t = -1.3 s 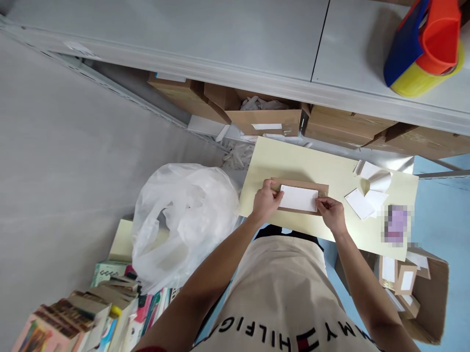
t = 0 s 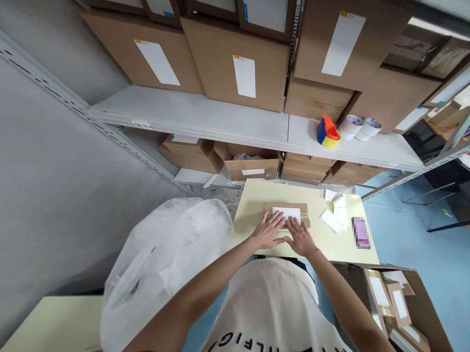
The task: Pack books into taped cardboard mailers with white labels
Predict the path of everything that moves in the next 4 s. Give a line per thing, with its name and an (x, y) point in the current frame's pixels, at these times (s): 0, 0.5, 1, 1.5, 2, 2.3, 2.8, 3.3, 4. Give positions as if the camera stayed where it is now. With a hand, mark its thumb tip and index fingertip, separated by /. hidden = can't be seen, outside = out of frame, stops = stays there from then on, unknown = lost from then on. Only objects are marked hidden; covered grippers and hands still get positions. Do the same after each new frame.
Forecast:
small cardboard mailer box: (286, 215) (286, 215) (286, 215) (286, 216) (285, 220) (311, 228) (411, 294) outside outside
white label: (286, 215) (286, 216) (286, 216) (286, 216) (286, 221) (314, 229) (417, 295) outside hidden
left hand: (285, 239)/(287, 218) (276, 221)/(278, 209) (271, 217)/(271, 203) (274, 213)/(265, 207) (276, 217)/(268, 208) (302, 219)/(294, 211) (413, 269)/(394, 255) outside (438, 288)/(419, 281)
right hand: (284, 236)/(286, 219) (296, 226)/(298, 213) (296, 227)/(300, 213) unknown

